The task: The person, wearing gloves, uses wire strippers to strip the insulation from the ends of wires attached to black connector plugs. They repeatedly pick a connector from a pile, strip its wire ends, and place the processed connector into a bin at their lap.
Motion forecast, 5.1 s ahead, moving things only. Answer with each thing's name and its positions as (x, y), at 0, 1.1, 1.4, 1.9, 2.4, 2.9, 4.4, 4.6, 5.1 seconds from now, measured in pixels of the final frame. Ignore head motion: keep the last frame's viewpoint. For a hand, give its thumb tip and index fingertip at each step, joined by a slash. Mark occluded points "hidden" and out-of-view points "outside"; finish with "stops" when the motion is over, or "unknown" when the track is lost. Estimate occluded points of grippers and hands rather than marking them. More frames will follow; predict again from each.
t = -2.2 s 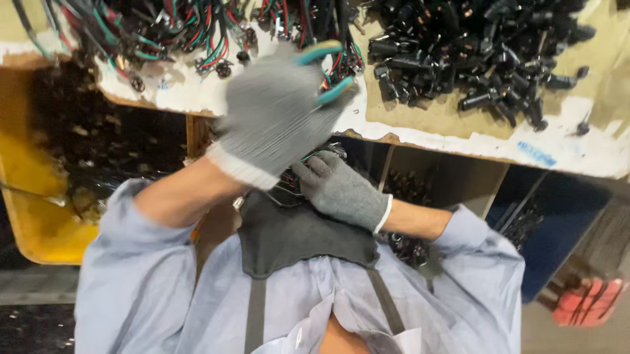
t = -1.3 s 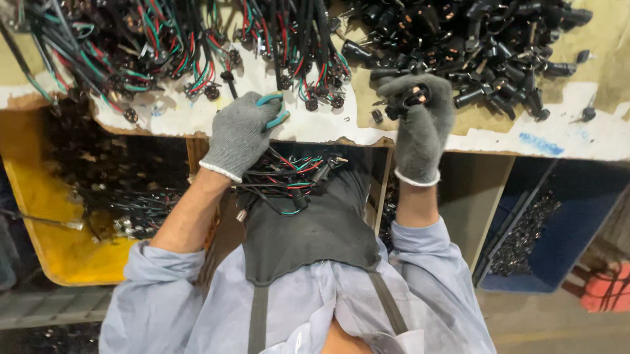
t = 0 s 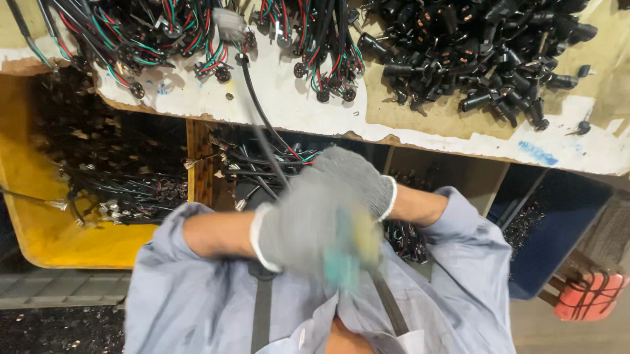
teal and yellow handled pliers: (351, 251) (291, 63) (275, 86) (241, 119) (303, 189) (282, 88) (232, 60) (290, 114) (275, 130)
black connector plug: hidden (392, 109) (363, 142) (339, 158) hidden hidden hidden hidden hidden
black connector plug: hidden hidden hidden hidden hidden hidden (367, 127) (352, 142) (345, 158)
black cable with red and green wires: hidden (309, 28) (318, 41) (335, 85) (220, 141) hidden hidden hidden hidden
black cable with red and green wires: hidden hidden hidden hidden hidden hidden (284, 22) (341, 67) (327, 81)
left hand: (343, 258)/(362, 246) (297, 88)/(293, 54) (301, 110)/(306, 72) (283, 142)/(279, 98) (331, 213)/(344, 200) (277, 91)/(288, 67) (268, 80)/(266, 57) (317, 143)/(322, 117) (327, 143)/(326, 124)
right hand: (307, 216)/(302, 187) (359, 98)/(387, 83) (332, 136)/(351, 126) (311, 180)/(329, 152) (303, 200)/(301, 169) (343, 169)/(334, 152) (338, 129)/(362, 112) (325, 166)/(341, 122) (321, 173)/(338, 149)

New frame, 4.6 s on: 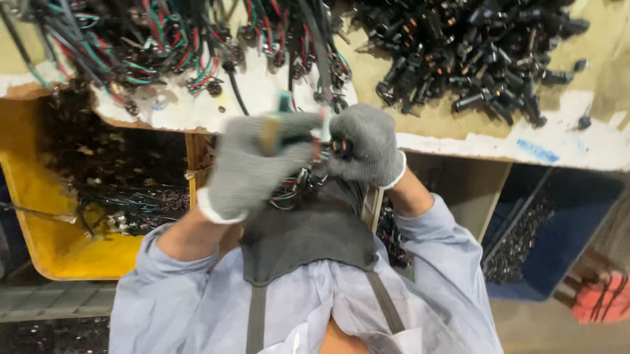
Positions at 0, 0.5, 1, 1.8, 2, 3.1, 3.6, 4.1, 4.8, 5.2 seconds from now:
teal and yellow handled pliers: (276, 123) (258, 141) (284, 140) (280, 219) (356, 328) (264, 99) (268, 92) (246, 121) (220, 145) (346, 326)
black connector plug: (341, 147) (336, 163) (337, 165) hidden hidden hidden hidden hidden hidden hidden
black connector plug: hidden hidden hidden hidden hidden hidden (359, 100) (333, 155) (336, 171) hidden
black cable with red and green wires: (323, 74) (313, 87) (312, 82) (301, 112) (272, 146) hidden hidden hidden hidden hidden
black cable with red and green wires: hidden hidden hidden hidden hidden (288, 59) (290, 55) (320, 80) (343, 92) (263, 175)
left hand: (304, 150)/(308, 124) (310, 151)/(308, 133) (319, 159)/(319, 133) (326, 236)/(336, 226) (353, 304)/(366, 298) (269, 112)/(272, 101) (273, 111)/(273, 94) (279, 154)/(283, 121) (276, 163)/(276, 128) (329, 301)/(348, 280)
right hand: (315, 172)/(329, 128) (312, 178)/(329, 154) (320, 195)/(331, 149) (309, 188)/(311, 176) (306, 191)/(301, 178) (391, 119)/(404, 100) (352, 110)/(359, 91) (316, 163)/(320, 145) (307, 188)/(329, 164) (298, 221)/(309, 204)

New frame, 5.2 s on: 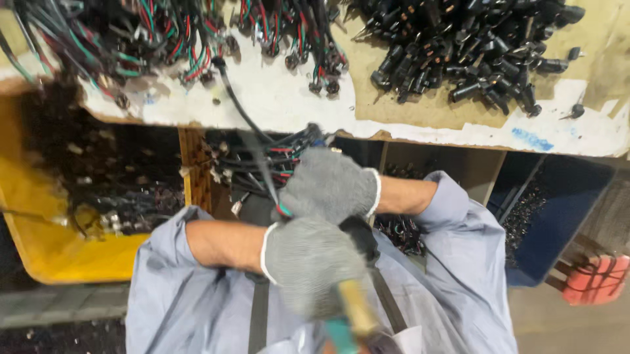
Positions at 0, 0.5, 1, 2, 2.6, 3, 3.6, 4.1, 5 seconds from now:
teal and yellow handled pliers: (349, 317) (257, 84) (244, 65) (196, 87) (304, 134) (271, 221) (354, 109) (288, 92) (280, 107)
black cable with red and green wires: hidden (292, 27) (268, 18) (251, 32) (362, 97) (330, 115) hidden hidden hidden
left hand: (332, 292)/(351, 270) (283, 104)/(269, 102) (255, 87)/(247, 58) (238, 100)/(230, 61) (319, 142)/(334, 114) (324, 228)/(341, 209) (343, 131)/(352, 123) (297, 114)/(287, 102) (277, 119)/(283, 106)
right hand: (298, 214)/(308, 196) (369, 90)/(376, 67) (394, 40)/(406, 14) (332, 142)/(333, 141) (316, 176)/(331, 135) (295, 193)/(295, 172) (291, 208)/(297, 178) (363, 67)/(389, 65) (357, 104)/(379, 83)

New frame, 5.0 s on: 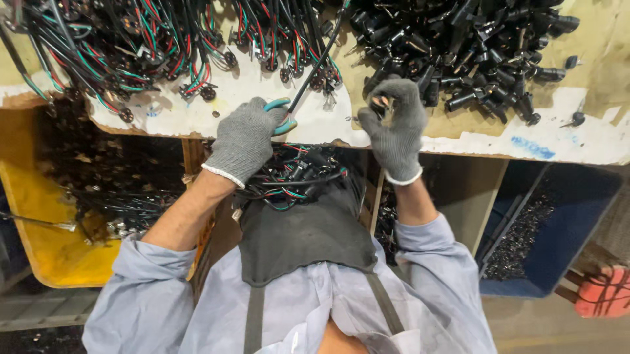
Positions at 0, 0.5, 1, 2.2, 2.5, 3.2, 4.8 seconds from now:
teal and yellow handled pliers: (281, 116) (294, 133) (280, 257) (263, 85) (286, 135) (261, 22) hidden
black connector plug: (380, 104) (333, 161) hidden hidden hidden hidden hidden
black connector plug: hidden hidden hidden (312, 166) (324, 157) hidden hidden
black cable with red and green wires: (317, 67) (340, 93) (282, 125) hidden hidden hidden hidden
black cable with red and green wires: hidden hidden hidden (293, 63) (327, 97) hidden hidden
bunch of black cables: hidden hidden hidden hidden hidden (301, 29) (285, 42)
left hand: (277, 128)/(283, 115) (324, 155)/(328, 132) (322, 263)/(330, 256) (285, 99)/(285, 85) (304, 152)/(312, 129) (287, 44)/(256, 12) unknown
right hand: (353, 113)/(373, 93) (313, 188)/(316, 134) (299, 199)/(300, 184) (309, 170)/(307, 150) (306, 184)/(320, 145) (308, 64)/(333, 28) (312, 32)/(322, 42)

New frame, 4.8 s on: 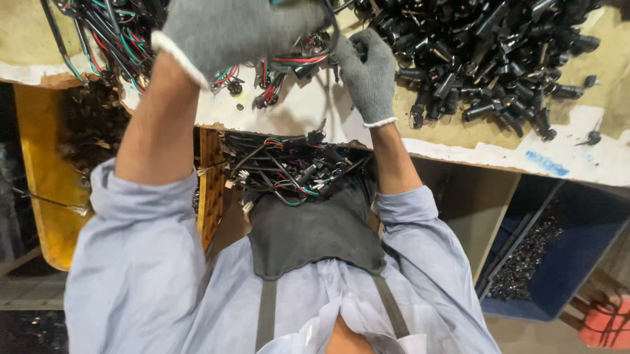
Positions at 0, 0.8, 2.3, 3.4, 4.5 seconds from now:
teal and yellow handled pliers: hidden hidden (263, 102) (299, 126) (236, 25)
black cable with red and green wires: hidden hidden (298, 49) (313, 44) (261, 232)
bunch of black cables: (310, 44) (307, 62) (343, 38) hidden hidden
right hand: (337, 37)/(346, 47) (353, 85)/(378, 77) (343, 131)/(359, 126) (314, 159)/(319, 134) (320, 189)/(311, 179)

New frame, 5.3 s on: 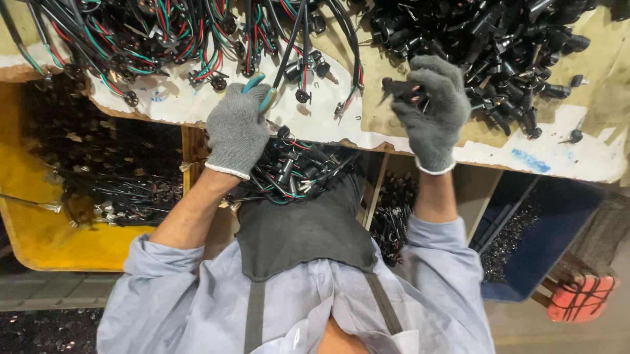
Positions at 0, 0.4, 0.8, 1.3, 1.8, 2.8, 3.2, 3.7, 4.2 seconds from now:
teal and yellow handled pliers: (260, 91) (244, 119) (227, 137) (294, 189) (273, 149) (243, 92) (258, 76) (269, 140) (292, 140)
black connector plug: (408, 91) (330, 150) (325, 157) hidden hidden hidden hidden hidden hidden
black connector plug: hidden hidden hidden hidden hidden hidden (444, 69) (338, 154) (332, 160)
black cable with red and green wires: (289, 49) (310, 66) (325, 78) (303, 94) (260, 153) hidden hidden hidden hidden
black cable with red and green wires: hidden hidden hidden hidden hidden (266, 35) (280, 12) (318, 97) (347, 123)
left hand: (262, 109)/(264, 90) (278, 142)/(282, 117) (283, 160)/(287, 145) (313, 201)/(324, 186) unknown
right hand: (393, 99)/(413, 80) (318, 168)/(322, 132) (294, 181)/(309, 149) (309, 178)/(312, 156) (312, 194)/(303, 183) (408, 45)/(435, 37) (450, 60)/(443, 37) (313, 179)/(335, 141) (315, 168)/(313, 142)

